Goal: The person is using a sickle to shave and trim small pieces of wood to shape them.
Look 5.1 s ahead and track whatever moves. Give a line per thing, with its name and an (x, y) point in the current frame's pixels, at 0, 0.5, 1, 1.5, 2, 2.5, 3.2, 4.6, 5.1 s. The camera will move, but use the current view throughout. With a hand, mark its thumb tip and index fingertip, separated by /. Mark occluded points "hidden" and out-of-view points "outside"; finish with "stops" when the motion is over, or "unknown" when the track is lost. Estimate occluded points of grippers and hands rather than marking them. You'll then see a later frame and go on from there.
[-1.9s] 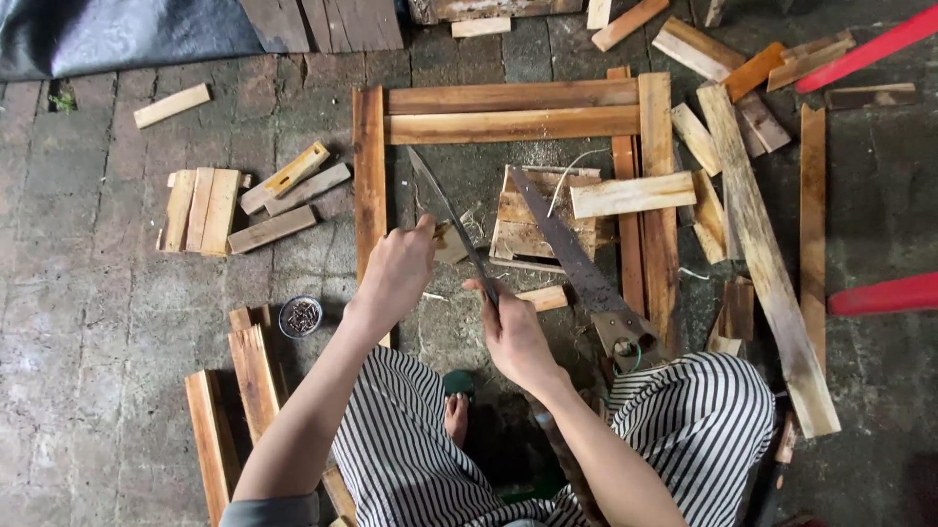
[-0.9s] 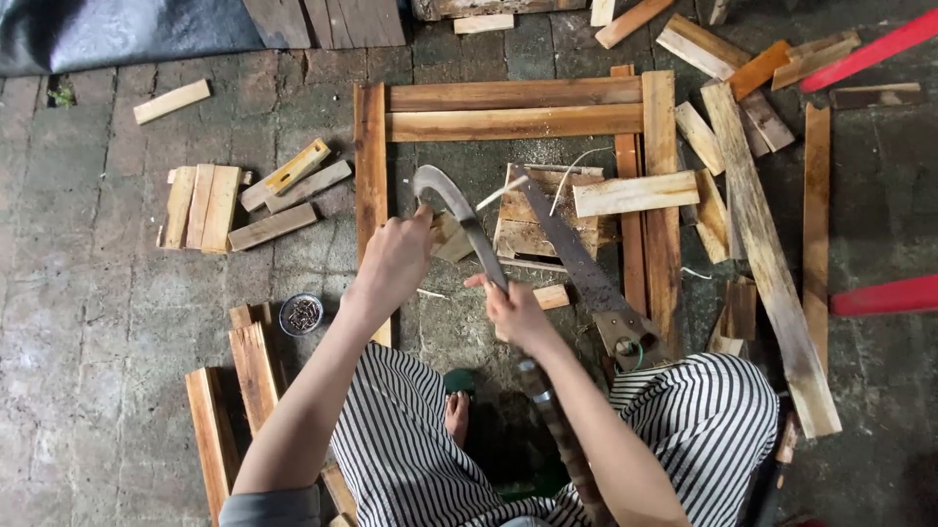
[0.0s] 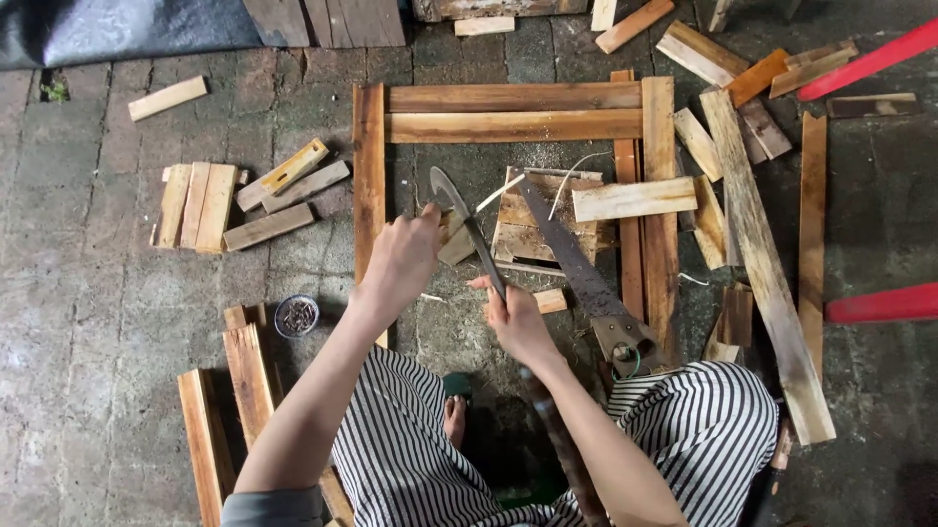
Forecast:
long-handled sickle: (498, 288) (492, 288) (494, 288) (496, 290) (488, 287) (492, 289) (482, 275) stops
pale wooden slat with a brown streak: (451, 237) (450, 236) (448, 237) (446, 238) (444, 236) (440, 222) stops
left hand: (442, 240)/(438, 227) (435, 235)/(434, 220) (439, 237)/(435, 222) (438, 231)/(431, 221) (438, 230)/(429, 219) (430, 205)/(431, 199) (425, 206)/(418, 202) (432, 216)/(425, 209) (431, 217)/(428, 203)
right hand: (492, 296)/(472, 292) (490, 301)/(470, 294) (491, 301)/(469, 297) (489, 298)/(470, 293) (483, 300)/(472, 298) (485, 302)/(482, 310) (470, 284)/(457, 278) (485, 279)/(464, 279) (484, 279)/(466, 281)

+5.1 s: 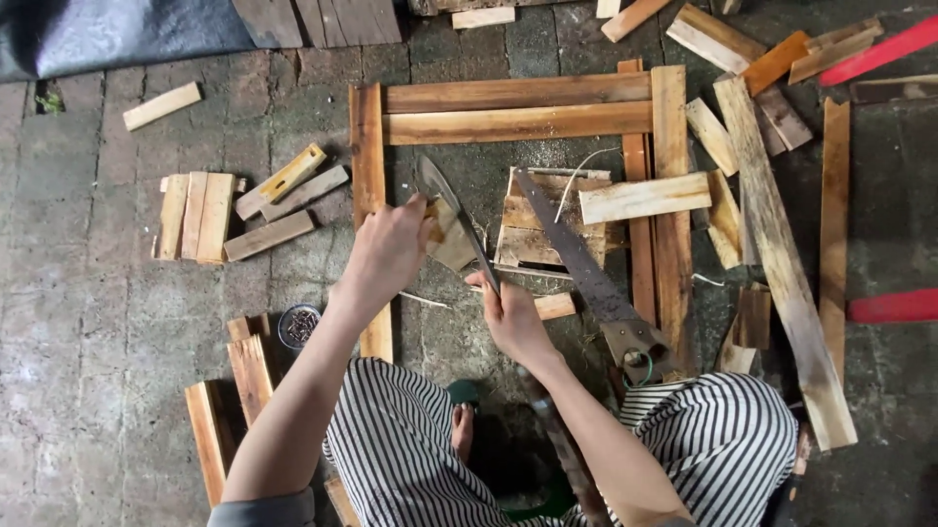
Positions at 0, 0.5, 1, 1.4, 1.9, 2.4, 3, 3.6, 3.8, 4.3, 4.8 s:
long-handled sickle: (494, 288) (493, 287) (495, 289) (504, 304) (502, 304) (461, 338) (452, 348) (457, 326) (473, 314) (492, 303) (562, 337)
pale wooden slat with a brown streak: (446, 236) (442, 235) (446, 238) (449, 241) (439, 246) (424, 270) (418, 272) (409, 269) (409, 267) (410, 258) (458, 284)
left hand: (431, 231)/(428, 215) (429, 228)/(425, 212) (435, 229)/(429, 219) (431, 241)/(432, 229) (415, 249)/(415, 239) (398, 291)/(387, 302) (384, 288)/(388, 294) (368, 287)/(361, 285) (369, 283)/(363, 278) (393, 261)/(375, 261) (337, 92)/(357, 126)
right hand: (488, 293)/(469, 294) (486, 291)/(466, 291) (490, 295)/(479, 299) (496, 308)/(474, 305) (494, 316)/(477, 295) (455, 346)/(445, 338) (444, 358)/(434, 350) (448, 336)/(438, 339) (467, 332)/(464, 322) (485, 316)/(480, 323) (537, 360)/(541, 311)

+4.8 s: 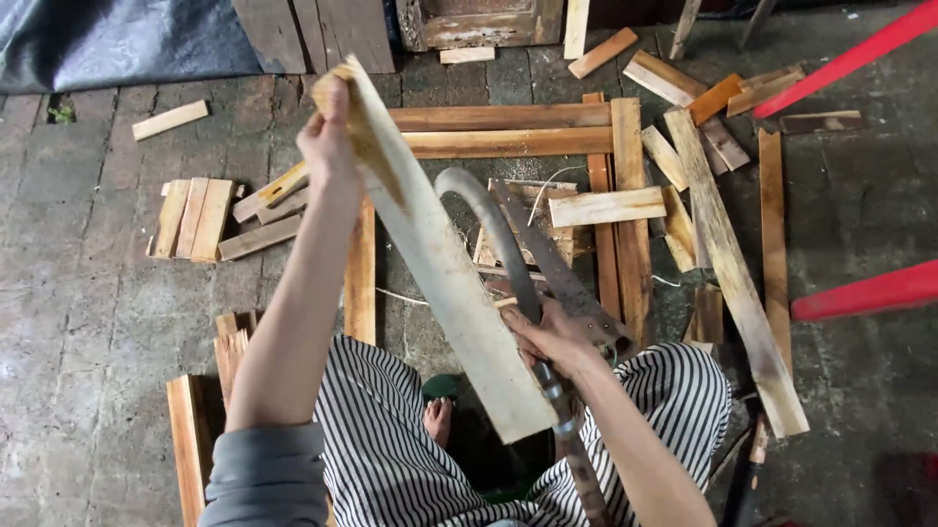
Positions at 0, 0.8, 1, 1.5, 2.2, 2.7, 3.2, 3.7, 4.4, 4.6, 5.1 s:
long-handled sickle: (528, 305) (539, 303) (508, 317) (480, 323) (555, 286) (550, 296) (540, 304) (542, 302) (538, 294) (543, 286) (527, 288)
pale wooden slat with a brown streak: (437, 256) (445, 259) (439, 277) (404, 304) (362, 293) (414, 230) (466, 196) (461, 201) (482, 199) (484, 200) (469, 200)
left hand: (340, 83)/(354, 114) (434, 246)/(429, 242) (437, 257)/(444, 250) (422, 274)/(436, 279) (383, 268)/(394, 278) (429, 222)/(437, 223) (461, 215)/(473, 219) (427, 184)/(459, 201) (484, 211)/(469, 231) (481, 211)/(467, 230) (469, 215)/(458, 234)
right hand: (505, 320)/(511, 286) (508, 304)/(512, 276) (505, 335)/(507, 310) (488, 333)/(488, 316) (549, 278)/(547, 267) (535, 285)/(524, 278) (525, 295)/(512, 305) (528, 292)/(519, 284) (528, 292)/(516, 283) (531, 284)/(508, 276) (518, 285)/(504, 295)

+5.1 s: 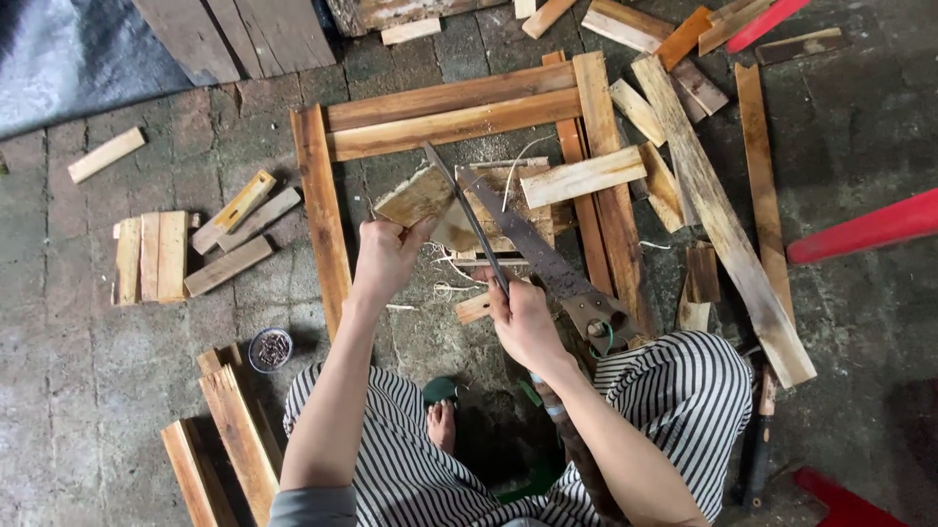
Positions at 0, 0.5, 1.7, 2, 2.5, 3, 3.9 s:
right hand: (496, 290)/(483, 302) (489, 282)/(475, 289) (498, 282)/(484, 277) (500, 285)/(481, 275) (500, 293)/(493, 284) (502, 294)/(495, 291) (495, 282)/(486, 279)

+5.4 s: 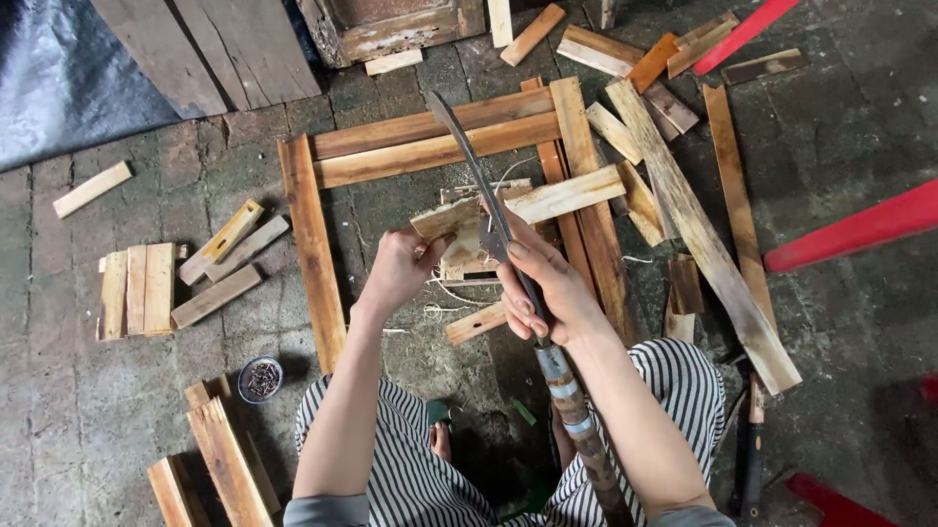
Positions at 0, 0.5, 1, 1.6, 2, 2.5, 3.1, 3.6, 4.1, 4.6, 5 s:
long-handled sickle: (533, 305) (532, 309) (534, 315) (530, 315) (520, 322) (449, 344) (440, 352) (451, 342) (446, 352) (499, 332) (484, 350)
pale wooden slat with a brown streak: (456, 230) (458, 235) (458, 236) (455, 238) (441, 243) (386, 284) (378, 286) (379, 284) (366, 280) (338, 283) (376, 305)
left hand: (441, 254)/(444, 255) (451, 253)/(452, 255) (451, 250)/(453, 253) (453, 252)/(449, 262) (434, 261)/(417, 279) (384, 299)/(368, 314) (383, 309)/(366, 329) (383, 303)/(365, 319) (377, 292)/(370, 300) (250, 253)/(269, 253) (269, 262)/(288, 266)
right hand: (514, 250)/(486, 206) (514, 252)/(485, 207) (512, 258)/(487, 207) (507, 263)/(483, 212) (493, 273)/(467, 222) (413, 300)/(388, 271) (398, 307)/(380, 278) (418, 296)/(391, 281) (408, 300)/(385, 264) (470, 290)/(455, 273) (450, 339)/(455, 336)

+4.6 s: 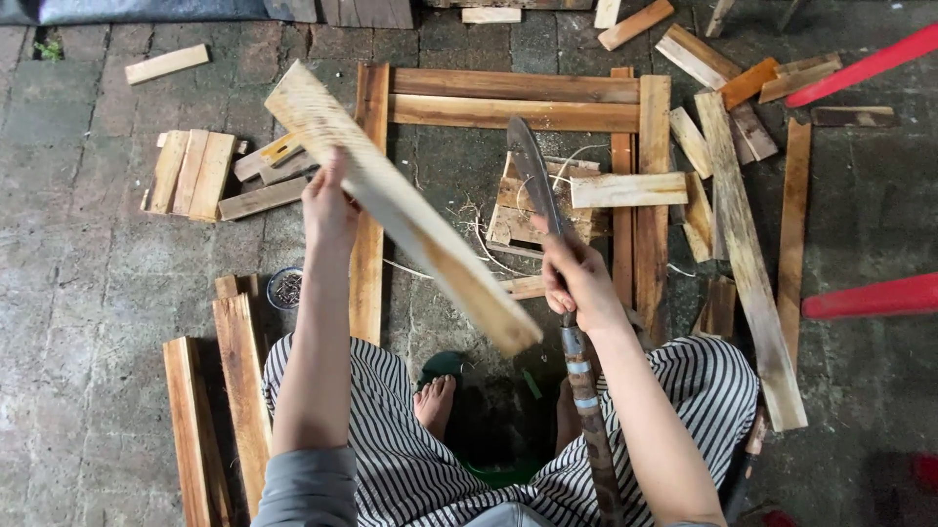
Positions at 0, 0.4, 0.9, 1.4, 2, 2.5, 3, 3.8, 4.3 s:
long-handled sickle: (563, 288) (537, 305) (533, 305) (477, 327) (456, 324) (515, 276) (477, 300) (453, 322) (462, 306)
pale wooden slat with a brown streak: (403, 209) (422, 246) (466, 223) (457, 249) (450, 244) (445, 246) (451, 250) (437, 253) (429, 249)
left hand: (333, 155)/(346, 162) (336, 175)/(348, 185) (446, 224)/(450, 221) (447, 251)/(459, 247) (431, 250)/(446, 235) (436, 232)/(441, 254) (434, 241)/(444, 252) (431, 248)/(438, 256) (417, 245)/(425, 234)
right hand: (548, 240)/(533, 223) (508, 285)/(509, 286) (497, 304)/(502, 267) (484, 346)/(485, 307) (459, 343)/(455, 330) (515, 293)/(513, 263) (477, 306)/(469, 322) (464, 341)/(456, 351) (460, 314)/(463, 278)

